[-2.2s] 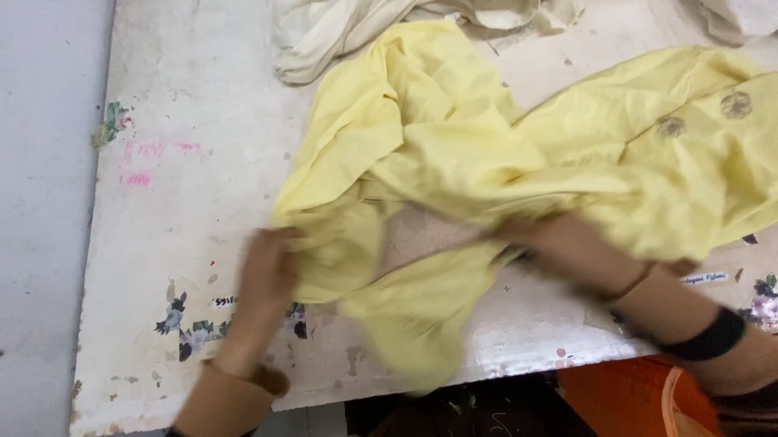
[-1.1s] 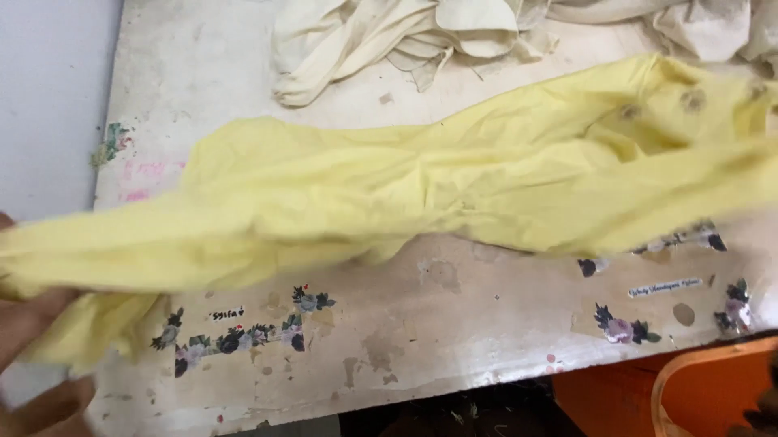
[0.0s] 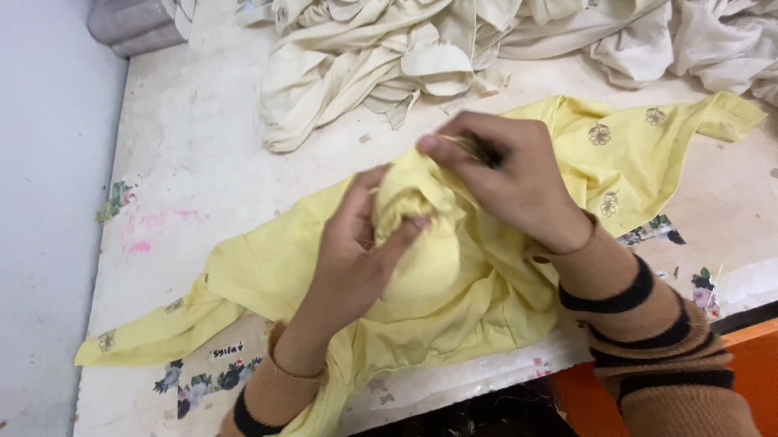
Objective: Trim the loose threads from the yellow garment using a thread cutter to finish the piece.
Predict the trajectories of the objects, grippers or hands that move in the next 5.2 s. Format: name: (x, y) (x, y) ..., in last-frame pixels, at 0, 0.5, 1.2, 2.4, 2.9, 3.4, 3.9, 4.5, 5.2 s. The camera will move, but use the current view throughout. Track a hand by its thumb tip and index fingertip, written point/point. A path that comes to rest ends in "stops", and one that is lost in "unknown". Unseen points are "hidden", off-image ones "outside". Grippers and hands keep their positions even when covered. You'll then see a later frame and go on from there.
yellow embroidered garment: (444, 249) (442, 258) (414, 238) (413, 203) (416, 205) (433, 225) (438, 242) (414, 250) (423, 227)
black and teal thread cutter: (481, 149) (453, 212) (470, 216) (496, 196) (494, 274) (632, 161) (509, 126) (443, 179) (511, 326)
left hand: (423, 222)/(409, 174) (405, 243)/(399, 175) (377, 212)/(394, 216) (383, 243)/(396, 253) (384, 241)/(399, 262) (344, 199)/(316, 268) (321, 179)/(340, 222) (340, 189)/(349, 228) (398, 269)/(421, 269)
right hand: (426, 151)/(426, 158) (422, 207)/(406, 200) (397, 217)/(405, 197) (456, 206)/(428, 211) (424, 322)/(442, 217) (569, 117)/(552, 137) (425, 103)/(429, 103) (383, 190)/(392, 135) (445, 316)/(448, 314)

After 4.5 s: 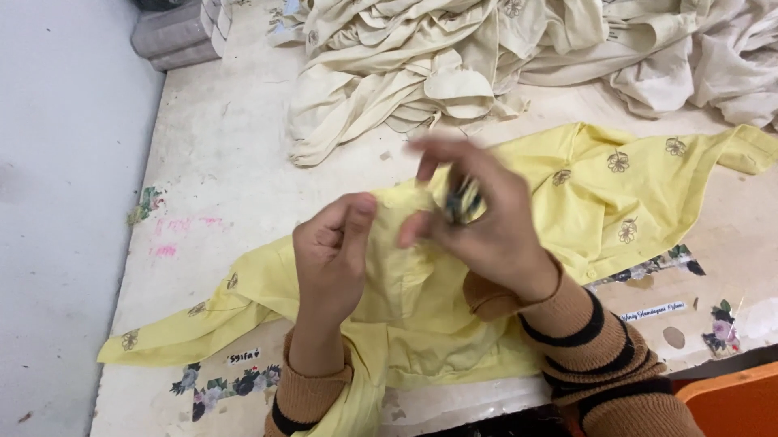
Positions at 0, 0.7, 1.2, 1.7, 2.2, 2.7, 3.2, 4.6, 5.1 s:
yellow embroidered garment: (432, 261) (442, 240) (430, 240) (449, 232) (442, 233) (443, 231) (448, 230) (443, 233) (459, 229)
black and teal thread cutter: (462, 198) (520, 334) (518, 352) (515, 371) (552, 303) (554, 285) (616, 258) (508, 258) (529, 254)
left hand: (367, 202)/(373, 238) (417, 277)/(438, 279) (303, 267)/(329, 276) (394, 276)/(409, 266) (418, 285)/(421, 276) (404, 283)/(407, 276) (440, 332)/(436, 342) (417, 323)/(405, 332) (411, 309)/(416, 318)
right hand: (406, 205)/(417, 156) (460, 321)/(462, 320) unknown

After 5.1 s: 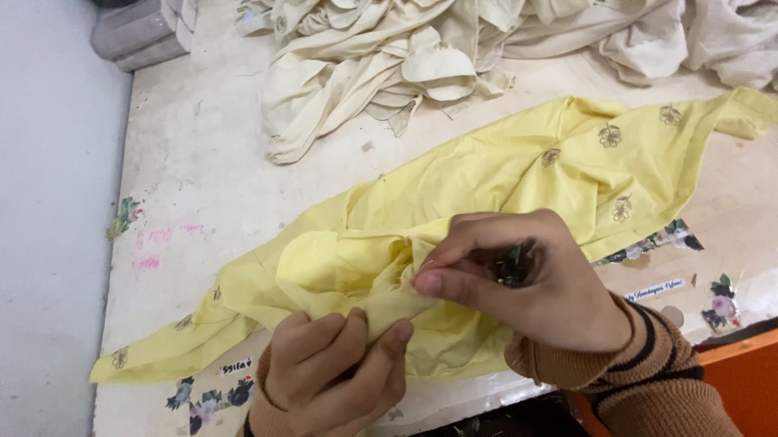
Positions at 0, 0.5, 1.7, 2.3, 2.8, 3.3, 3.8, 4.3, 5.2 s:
yellow embroidered garment: (438, 237) (408, 229) (401, 227) (371, 237) (381, 232) (388, 229) (386, 228) (388, 225) (400, 227)
black and teal thread cutter: (514, 263) (478, 287) (460, 280) (493, 341) (514, 307) (529, 335) (418, 278) (433, 276) (532, 330)
left hand: (391, 329)/(397, 336) (384, 314)/(382, 336) (389, 315)/(349, 369) (354, 317)/(336, 350) (369, 315)/(358, 350) (359, 333)/(352, 337) (368, 325)/(359, 332) (367, 330)/(360, 331) (358, 283)/(392, 274)
right hand: (422, 289)/(422, 285) (400, 310)/(394, 261) (389, 305)/(381, 295) (406, 335)/(440, 331) (490, 288)/(468, 269) (488, 303)/(506, 317) (411, 274)/(410, 264) (433, 262)/(423, 261) (459, 272)/(455, 269)

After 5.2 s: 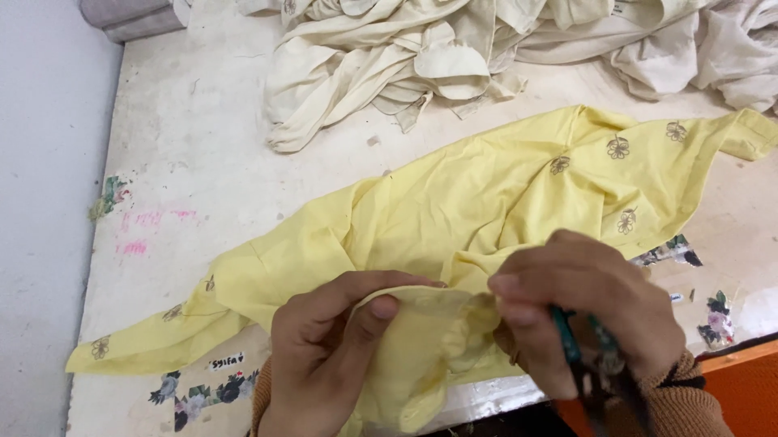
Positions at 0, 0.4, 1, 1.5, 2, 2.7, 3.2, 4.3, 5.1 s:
black and teal thread cutter: (596, 364) (633, 402) (534, 288) (650, 388) (572, 407) (587, 391) hidden (525, 360) (526, 321)
left hand: (391, 297)/(424, 286) (403, 312)/(427, 314) (382, 307)/(404, 303) (387, 309)/(401, 294) (383, 299)/(399, 289) (403, 307)/(401, 306) (386, 303)/(381, 313) (381, 275)/(379, 281) (383, 281)/(375, 281)
right hand: (510, 293)/(502, 287) (523, 353)/(521, 344) (505, 306)/(501, 278) (543, 358)/(541, 339) (490, 328)/(484, 314) (517, 400)/(472, 384) (480, 354)/(476, 342) (444, 313)/(453, 285) (446, 296)/(458, 269)

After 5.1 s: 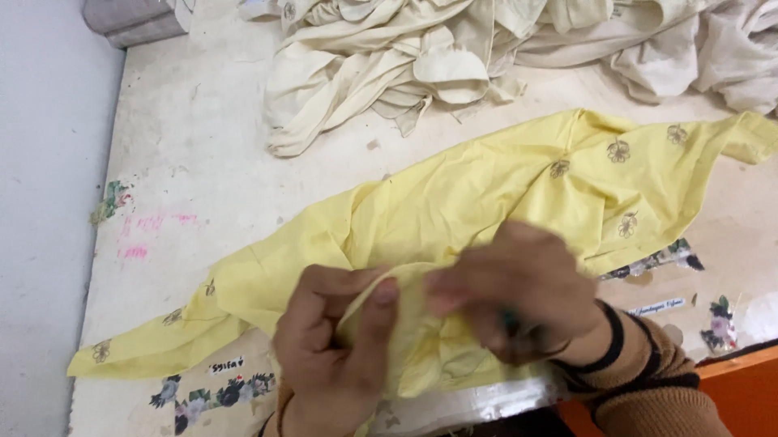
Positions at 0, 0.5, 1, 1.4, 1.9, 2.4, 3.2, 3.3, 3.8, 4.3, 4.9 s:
yellow embroidered garment: (438, 239) (442, 240) (423, 245) (426, 241) (441, 235) (434, 238) (427, 237) (425, 239) (433, 242) (465, 229) (449, 232)
black and teal thread cutter: (523, 328) (532, 350) (470, 284) (562, 274) (568, 346) (532, 390) (542, 328) (543, 321) (548, 283) (535, 318) (497, 294)
left hand: (379, 288)/(372, 288) (390, 301)/(419, 293) (385, 315)/(375, 302) (394, 310)/(392, 296) (417, 308)/(406, 289) (428, 304)/(418, 286) (413, 303)/(405, 284) (398, 296)/(394, 280) (423, 309)/(386, 260) (390, 264)/(372, 322) (390, 278)/(385, 280)
right hand: (443, 303)/(455, 276) (450, 322)/(462, 296) (464, 282)/(459, 255) (525, 318)/(522, 247) (482, 282)/(477, 295) (461, 372)/(451, 348) (473, 366)/(477, 367) (464, 428)/(456, 415) (541, 257)/(585, 160) (451, 349)/(447, 290) (425, 284)/(439, 279)

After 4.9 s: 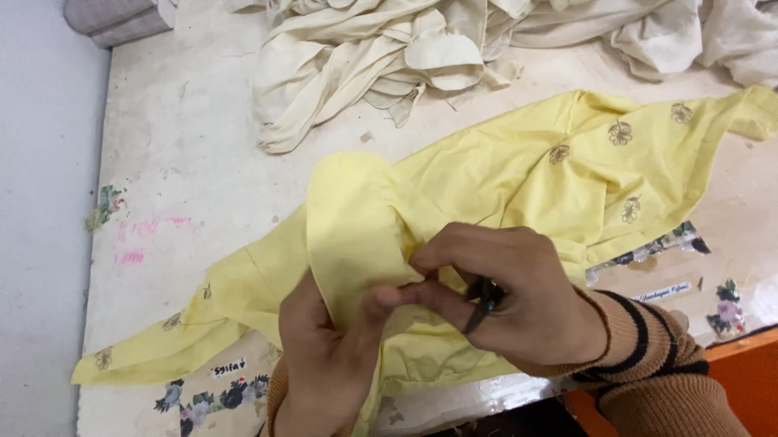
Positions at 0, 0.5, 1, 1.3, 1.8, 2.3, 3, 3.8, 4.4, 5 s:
yellow embroidered garment: (435, 234) (420, 226) (413, 225) (419, 227) (410, 229) (414, 231) (418, 227) (415, 228) stops
black and teal thread cutter: (484, 297) (531, 323) (487, 254) (496, 155) (465, 345) (552, 210) (500, 336) (443, 283) (445, 289) (444, 282)
left hand: (375, 282)/(372, 283) (369, 272)/(366, 301) (347, 267)/(324, 330) (345, 288)/(329, 347) (349, 288)/(343, 322) (360, 281)/(344, 335) (370, 275)/(358, 322) (361, 296)/(344, 358) (339, 297)/(347, 295) (360, 301)/(353, 346)
right hand: (411, 289)/(424, 283) (435, 324)/(429, 299) (420, 258)/(438, 244) (469, 112)/(473, 140) (393, 342)/(405, 325) (519, 180)/(492, 214) (472, 362)/(448, 355) (460, 279)/(425, 284) (428, 297)/(422, 301) (442, 287)/(430, 282)

